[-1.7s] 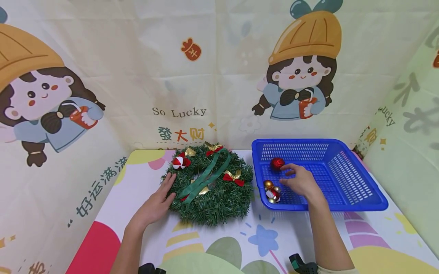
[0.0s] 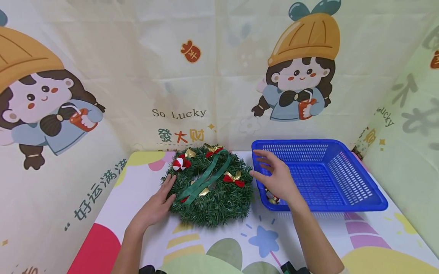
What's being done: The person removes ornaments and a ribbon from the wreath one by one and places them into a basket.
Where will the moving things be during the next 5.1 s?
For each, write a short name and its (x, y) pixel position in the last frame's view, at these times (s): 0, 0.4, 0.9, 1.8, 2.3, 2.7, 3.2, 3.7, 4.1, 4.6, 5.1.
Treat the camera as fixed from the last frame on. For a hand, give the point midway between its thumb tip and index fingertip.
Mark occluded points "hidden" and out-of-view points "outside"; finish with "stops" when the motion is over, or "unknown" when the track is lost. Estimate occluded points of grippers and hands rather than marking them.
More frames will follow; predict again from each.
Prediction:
right hand: (252, 163) (233, 163) (210, 164) (186, 164) (182, 164) (179, 164) (177, 166) (178, 166) (178, 166) (179, 165) (182, 166)

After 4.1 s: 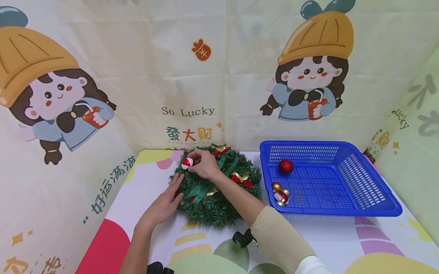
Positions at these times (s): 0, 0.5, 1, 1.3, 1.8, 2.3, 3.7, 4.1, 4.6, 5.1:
red and white ball ornament: (187, 164) (189, 162) (191, 164) (196, 164) (210, 165) (225, 165) (270, 160) (277, 160) (280, 164) (282, 172)
right hand: (186, 164) (187, 164) (190, 164) (195, 165) (210, 166) (225, 166) (272, 161) (279, 160) (283, 165) (284, 173)

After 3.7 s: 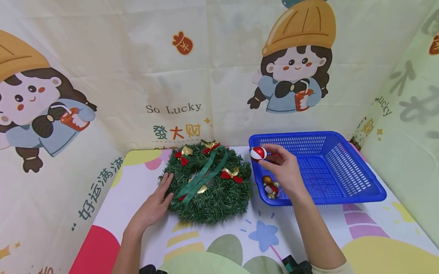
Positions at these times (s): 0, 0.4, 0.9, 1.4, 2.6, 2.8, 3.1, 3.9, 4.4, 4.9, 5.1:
red and white ball ornament: (258, 154) (265, 153) (269, 158) (271, 165) (274, 171) stops
right hand: (261, 155) (268, 154) (272, 158) (273, 166) (275, 173) (276, 173) (276, 173) (275, 173) (275, 172) (275, 167) (275, 163)

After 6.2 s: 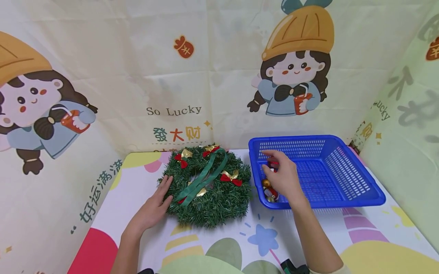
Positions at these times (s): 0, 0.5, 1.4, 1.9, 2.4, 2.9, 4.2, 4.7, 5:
right hand: (263, 160) (244, 160) (223, 153) (222, 152) (221, 155) (220, 153) (222, 148) (223, 145) (226, 142)

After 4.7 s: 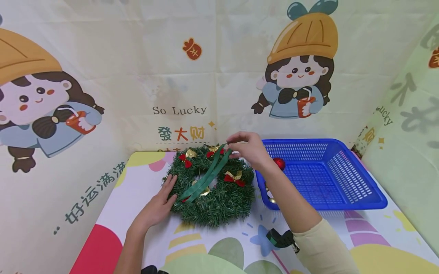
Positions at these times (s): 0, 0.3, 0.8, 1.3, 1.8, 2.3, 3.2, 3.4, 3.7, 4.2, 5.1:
green ribbon: (209, 174) (210, 173) (213, 170) (217, 167) (221, 164) (226, 159) (250, 145) (261, 142) (273, 139) (286, 130) (325, 129)
right hand: (227, 143) (230, 140) (235, 138) (240, 135) (246, 132) (252, 127) (279, 110) (288, 107) (303, 101) (326, 95) (354, 99)

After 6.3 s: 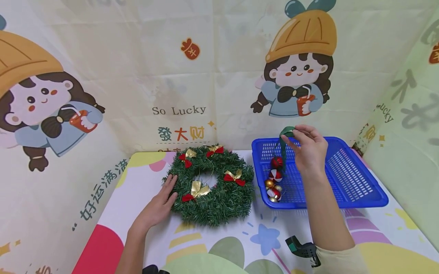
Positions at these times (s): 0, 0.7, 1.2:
green ribbon: (283, 145) (275, 160) (272, 170)
right hand: (295, 125) (286, 146) (283, 162)

